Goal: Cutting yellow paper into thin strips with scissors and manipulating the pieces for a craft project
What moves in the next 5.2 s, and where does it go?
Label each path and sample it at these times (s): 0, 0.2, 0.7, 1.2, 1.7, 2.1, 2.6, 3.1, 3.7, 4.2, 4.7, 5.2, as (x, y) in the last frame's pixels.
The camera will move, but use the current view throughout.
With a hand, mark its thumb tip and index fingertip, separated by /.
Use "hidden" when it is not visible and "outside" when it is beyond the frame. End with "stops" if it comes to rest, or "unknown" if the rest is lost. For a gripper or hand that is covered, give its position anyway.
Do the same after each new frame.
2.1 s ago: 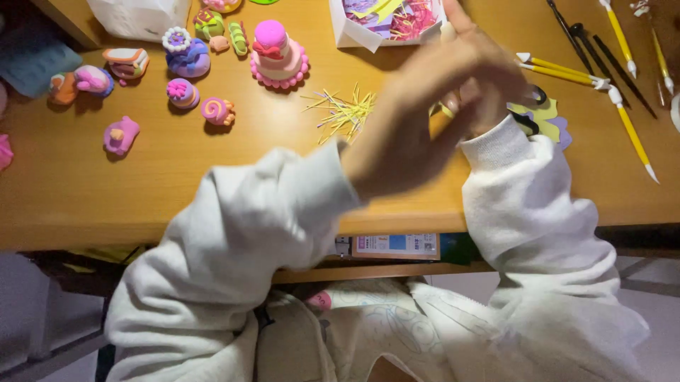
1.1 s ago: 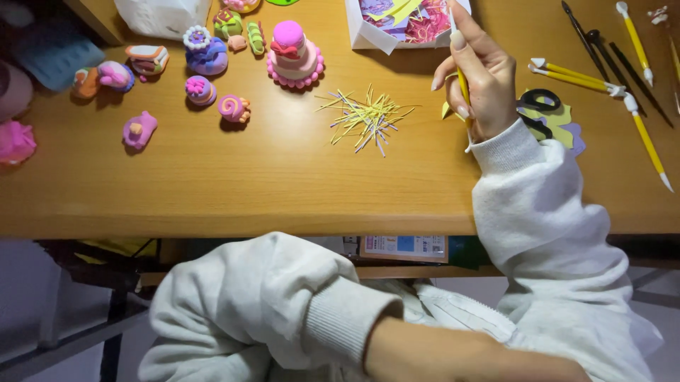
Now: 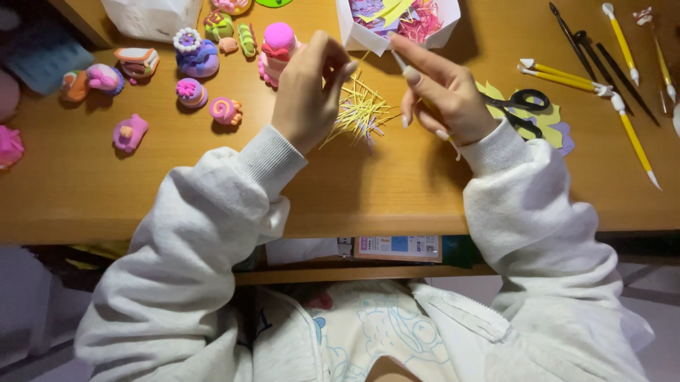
yellow sculpting tool with white tips: (426, 102) (421, 108) (428, 102) (435, 93) (436, 96) (444, 87) (451, 84) (446, 81) (443, 87) (420, 108) (421, 108) (429, 100)
thin yellow paper strip: (358, 63) (380, 63) (383, 61) (381, 65) (381, 68) (386, 63) hidden hidden hidden hidden hidden hidden
left hand: (354, 61)/(341, 66) (380, 65)/(371, 69) (376, 68)/(367, 73) (374, 65)/(367, 69) (374, 66)/(367, 71) (383, 60)/(373, 65) (387, 28)/(381, 34) (333, 79)/(337, 83) (339, 75)/(340, 79) (381, 77)/(370, 78) (381, 77)/(371, 78) (384, 81)/(374, 81)
right hand: (409, 73)/(395, 35) (403, 81)/(379, 54) (411, 71)/(392, 39) (415, 66)/(402, 31) (418, 62)/(407, 25) (428, 47)/(422, 17) (442, 40)/(435, 9) (445, 41)/(429, 22) (436, 46)/(423, 19) (400, 82)/(382, 54) (400, 79)/(383, 50) (410, 66)/(395, 39)

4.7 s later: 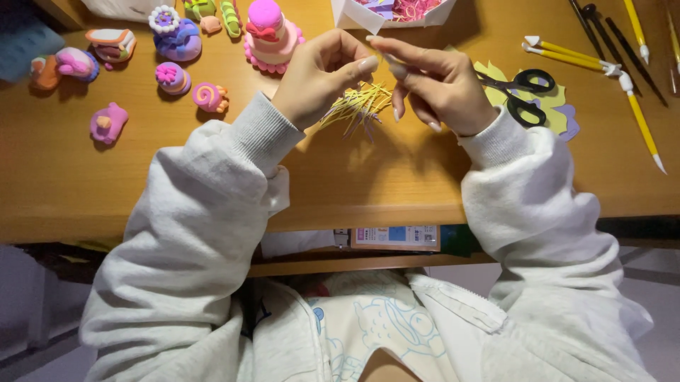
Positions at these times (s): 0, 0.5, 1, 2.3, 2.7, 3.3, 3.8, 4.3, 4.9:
yellow sculpting tool with white tips: (419, 95) (428, 86) (451, 70) (431, 83) (426, 89) (439, 78) (417, 96) stops
thin yellow paper strip: hidden hidden hidden (359, 38) (379, 46) (383, 38) (374, 47) (382, 43) (373, 52)
left hand: (375, 61)/(365, 62) (379, 66)/(368, 66) (390, 16)/(381, 20) (353, 44)/(339, 44) (375, 54)/(366, 47) (368, 54)/(358, 56) (372, 50)/(362, 54) stops
right hand: (397, 64)/(378, 31) (407, 49)/(390, 18) (437, 22)/outside (407, 53)/(395, 12) (402, 56)/(382, 30) (422, 38)/(406, 6) (389, 65)/(370, 37) (391, 69)/(374, 30) (391, 66)/(375, 27)

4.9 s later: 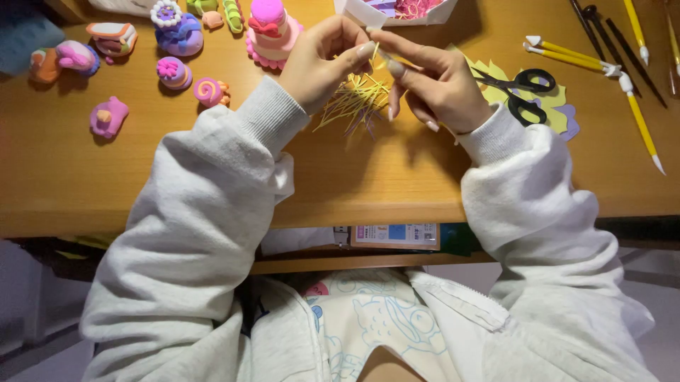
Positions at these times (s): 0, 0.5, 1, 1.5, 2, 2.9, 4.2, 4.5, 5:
yellow sculpting tool with white tips: (416, 94) (454, 64) (458, 62) (450, 59) (442, 73) (443, 72) (423, 93) stops
pile of thin yellow and purple paper strips: (358, 97) (358, 97) (358, 97) (364, 90) (360, 72) (356, 87) stops
left hand: (375, 46)/(365, 48) outside/(389, 3) unknown
right hand: (394, 64)/(378, 24) (444, 13)/outside (455, 8)/(445, 19) (448, 13)/(432, 20) (420, 41)/(399, 19) (421, 44)/(403, 26) (396, 67)/(378, 36) (404, 54)/(388, 27) (401, 59)/(385, 29)

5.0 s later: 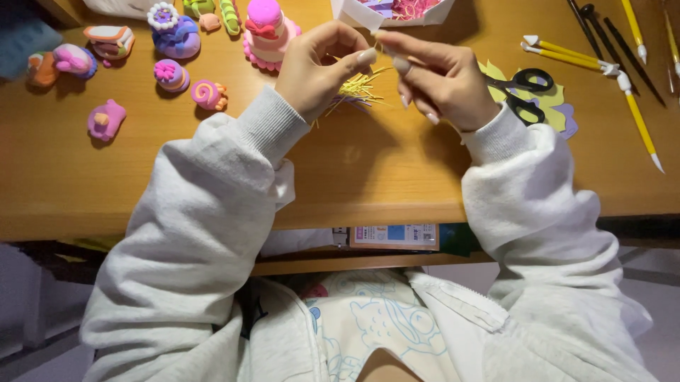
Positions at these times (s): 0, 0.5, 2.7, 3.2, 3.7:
yellow sculpting tool with white tips: (423, 91) (421, 96) (431, 64) (429, 64) (425, 65)
right hand: (398, 61)/(381, 31) (396, 69)/(378, 29) (406, 33)/(396, 1) (402, 34)/(393, 2) (400, 37)/(392, 5)

